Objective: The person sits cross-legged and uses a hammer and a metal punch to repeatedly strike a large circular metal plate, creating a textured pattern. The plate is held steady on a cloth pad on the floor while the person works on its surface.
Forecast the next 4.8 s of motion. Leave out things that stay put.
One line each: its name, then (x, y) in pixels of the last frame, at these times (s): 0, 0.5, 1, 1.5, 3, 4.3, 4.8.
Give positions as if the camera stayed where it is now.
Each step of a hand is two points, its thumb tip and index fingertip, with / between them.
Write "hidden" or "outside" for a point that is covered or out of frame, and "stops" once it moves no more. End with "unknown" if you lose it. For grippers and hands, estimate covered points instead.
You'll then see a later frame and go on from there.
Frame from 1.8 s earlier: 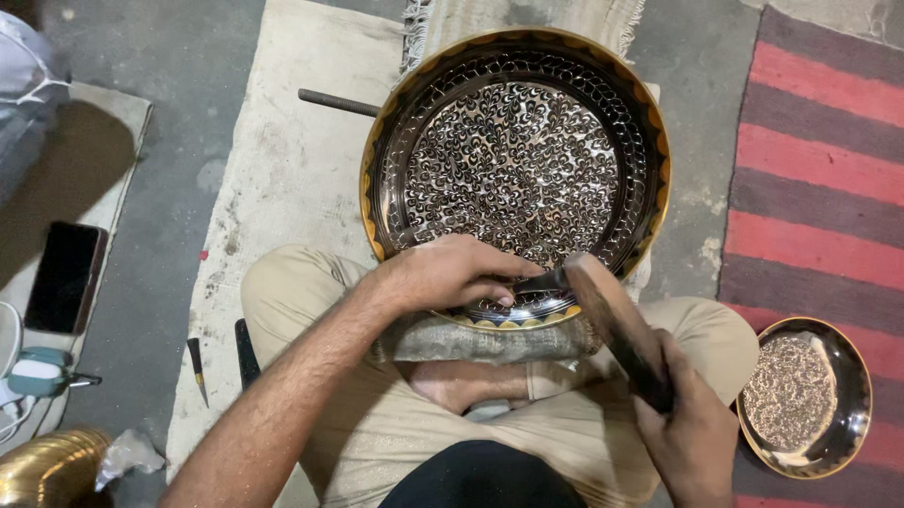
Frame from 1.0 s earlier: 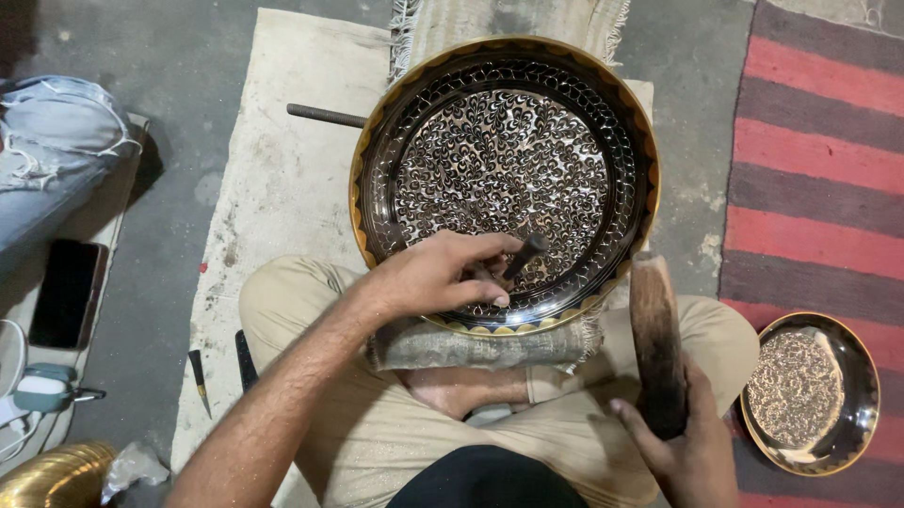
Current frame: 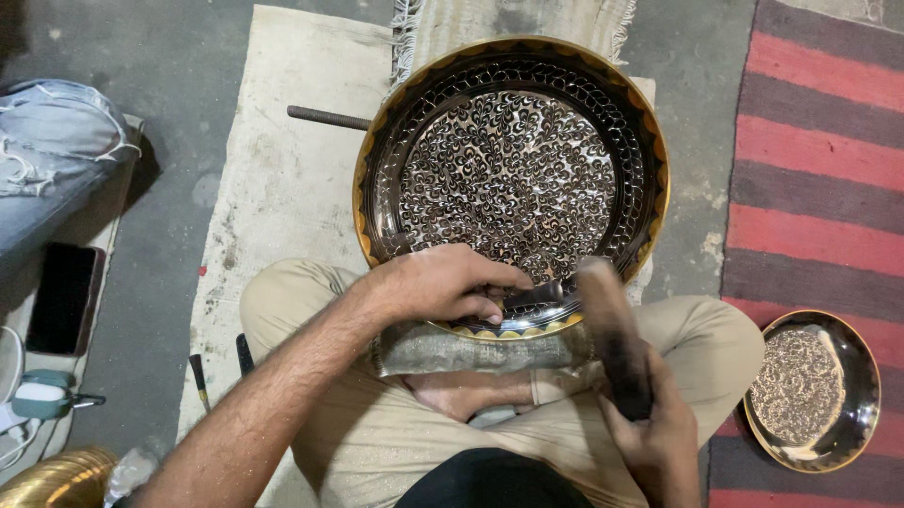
wooden mallet stick: (616, 343) (602, 350) (662, 359) (613, 356) (655, 343) (664, 361) (696, 354)
right hand: (599, 397)/(638, 350) (604, 408)/(637, 356) (611, 397)/(646, 374) (628, 420)/(654, 364) (613, 385)/(643, 354) (627, 394)/(664, 365) (623, 389)/(664, 358)

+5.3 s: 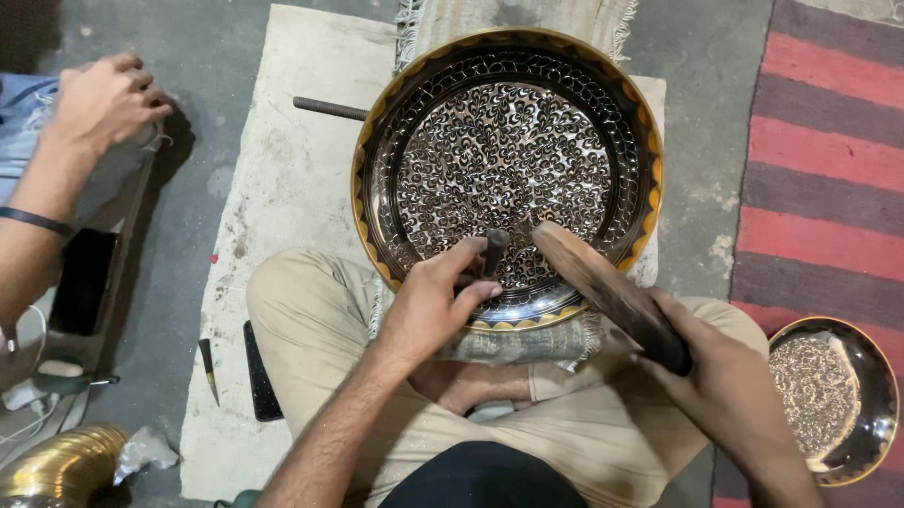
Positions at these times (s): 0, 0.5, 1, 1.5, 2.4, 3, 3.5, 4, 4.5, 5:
wooden mallet stick: (621, 302) (627, 207) (611, 243) (634, 236) (639, 258) (636, 241) (593, 183) (599, 199) (605, 213) (635, 228)
dark metal punch: (492, 257) (493, 254) (497, 252) (499, 254) (500, 255) (462, 250) (462, 262) stops
left hand: (500, 286)/(487, 242) (496, 287)/(489, 239) (501, 285)/(492, 238) (497, 286)/(491, 241) (499, 284)/(493, 240) (485, 275)/(458, 235) (485, 279)/(458, 244) (484, 281)/(456, 247) (484, 282)/(457, 243) (487, 282)/(460, 249)
right hand: (634, 361)/(658, 293) (635, 285)/(649, 198) (645, 301)/(645, 218) (652, 308)/(669, 226) (679, 305)/(680, 238) (665, 300)/(673, 227) (666, 238)/(646, 159) (644, 223)/(604, 152) (652, 234)/(612, 169) (684, 244)/(627, 188)

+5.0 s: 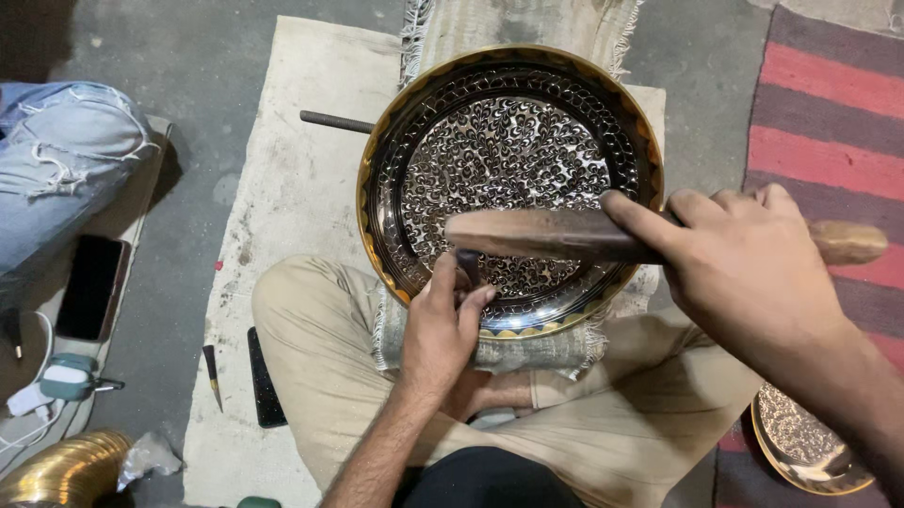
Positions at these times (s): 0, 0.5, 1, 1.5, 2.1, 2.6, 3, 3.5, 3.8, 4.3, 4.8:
wooden mallet stick: (636, 237) (648, 232) (665, 342) (653, 311) (644, 328) (631, 334) (643, 337) (675, 320) (645, 234) (602, 256) (603, 142)
dark metal punch: (468, 271) (464, 269) (536, 289) (542, 283) (541, 285) (540, 291) (540, 288) (515, 259) (435, 261) (452, 273) (450, 273)
left hand: (489, 290)/(463, 257) (486, 288)/(458, 257) (520, 318)/(541, 273) (523, 314)/(547, 271) (523, 318)/(548, 277) (521, 316)/(546, 276) (522, 315)/(543, 278) (509, 294)/(519, 244) (463, 297)/(452, 249) (472, 291)/(449, 255) (473, 288)/(443, 252)
right hand: (684, 253)/(627, 197) (699, 246)/(629, 189) (634, 396)/(659, 361) (646, 369)/(683, 321) (643, 382)/(676, 332) (648, 394)/(684, 332) (664, 393)/(691, 335) (644, 371)/(679, 335) (604, 295)/(641, 264) (644, 312)/(650, 248) (611, 243)/(613, 158)

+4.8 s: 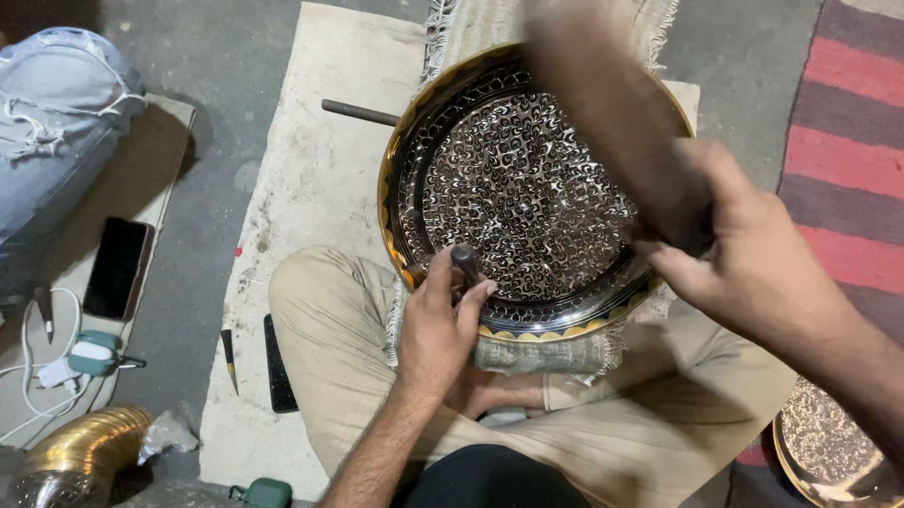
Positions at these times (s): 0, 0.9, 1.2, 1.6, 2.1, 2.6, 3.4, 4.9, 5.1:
wooden mallet stick: (633, 141) (592, 216) (634, 229) (594, 217) (606, 221) (648, 282) (719, 350) (635, 362) (638, 363)
dark metal punch: (466, 270) (469, 269) (469, 268) (470, 269) (457, 284) (470, 254) (553, 293) (548, 299) (548, 299)
left hand: (489, 285)/(459, 248) (485, 286)/(460, 252) (487, 287)/(460, 247) (488, 286)/(464, 248) (483, 293)/(452, 280) (492, 285)/(469, 250) (522, 320)/(561, 281) stops
right hand: (635, 247)/(643, 158) (668, 262)/(620, 187) (679, 254)/(625, 183) (681, 256)/(631, 186) (664, 250)/(606, 172) (699, 349)/(707, 264) (636, 393)/(674, 379) (638, 409)/(681, 379) (642, 421)/(683, 377)

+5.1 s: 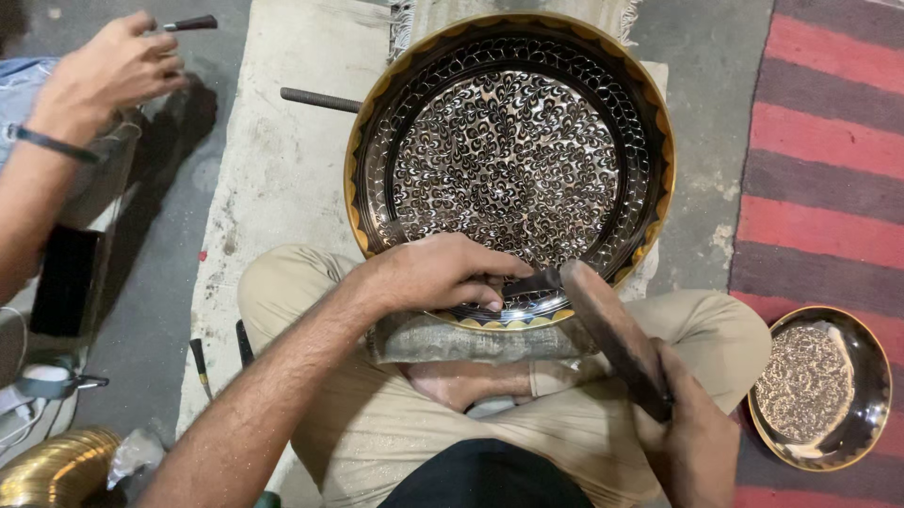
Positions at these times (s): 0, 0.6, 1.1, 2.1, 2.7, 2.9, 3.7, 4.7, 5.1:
wooden mallet stick: (620, 343) (645, 350) (651, 352) (589, 190) (611, 211) (597, 214) (581, 189) (654, 205) (583, 187)
dark metal punch: (530, 285) (533, 287) (486, 249) (447, 257) (448, 260) (448, 260) (456, 257) (466, 268) (460, 265)
left hand: (504, 309)/(538, 271) (501, 310)/(534, 278) (475, 277)/(487, 233) (473, 273)/(446, 246) (471, 276)/(441, 238) (473, 276)/(442, 244) (475, 276)/(452, 234) (489, 286)/(461, 250) (481, 283)/(456, 253)
right hand: (626, 398)/(663, 354) (608, 393)/(647, 351) (624, 408)/(665, 363) (639, 238)/(625, 155) (643, 235)/(585, 165) (636, 238)/(588, 165) (647, 235)/(603, 156) (705, 213)/(637, 167) (664, 215)/(623, 155)

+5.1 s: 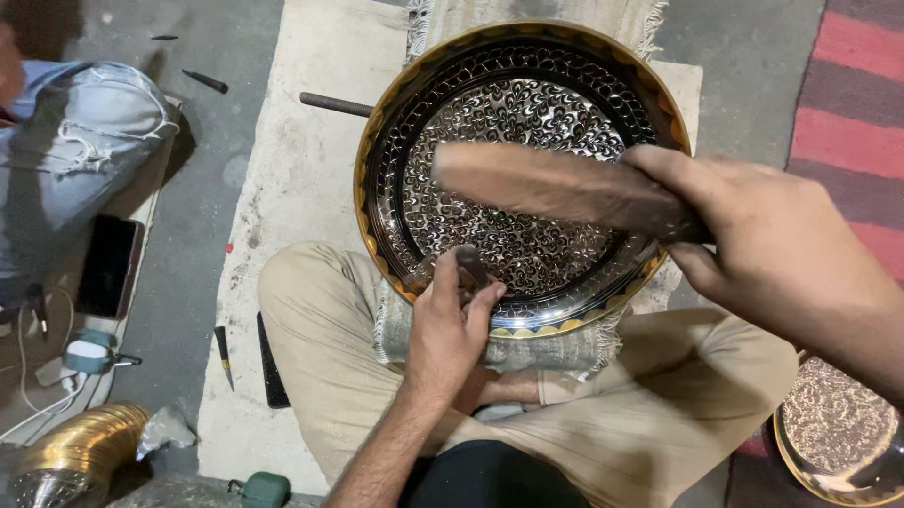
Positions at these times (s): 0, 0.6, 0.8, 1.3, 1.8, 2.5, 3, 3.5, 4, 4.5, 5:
wooden mallet stick: (600, 195) (621, 226) (642, 227) (603, 198) (614, 205) (594, 201) (666, 349) (766, 378) (639, 352) (629, 354) (628, 356)
dark metal punch: (473, 268) (476, 268) (476, 271) (480, 269) (481, 264) (459, 276) (535, 284) (549, 287) (546, 286) stops
left hand: (493, 287)/(470, 255) (490, 287)/(470, 246) (492, 289)/(464, 246) (496, 288)/(475, 247) (497, 288)/(476, 244) (493, 291)/(461, 278) (523, 312)/(547, 266) (518, 313)/(552, 276) stops
right hand: (684, 227)/(643, 163) (669, 250)/(621, 169) (670, 245)/(626, 166) (680, 246)/(631, 169) (692, 239)/(644, 170) (653, 239)/(584, 139) (644, 416)/(675, 370) (644, 393)/(682, 369) (626, 404)/(665, 362) (627, 410)/(671, 362) (637, 406)/(673, 367)

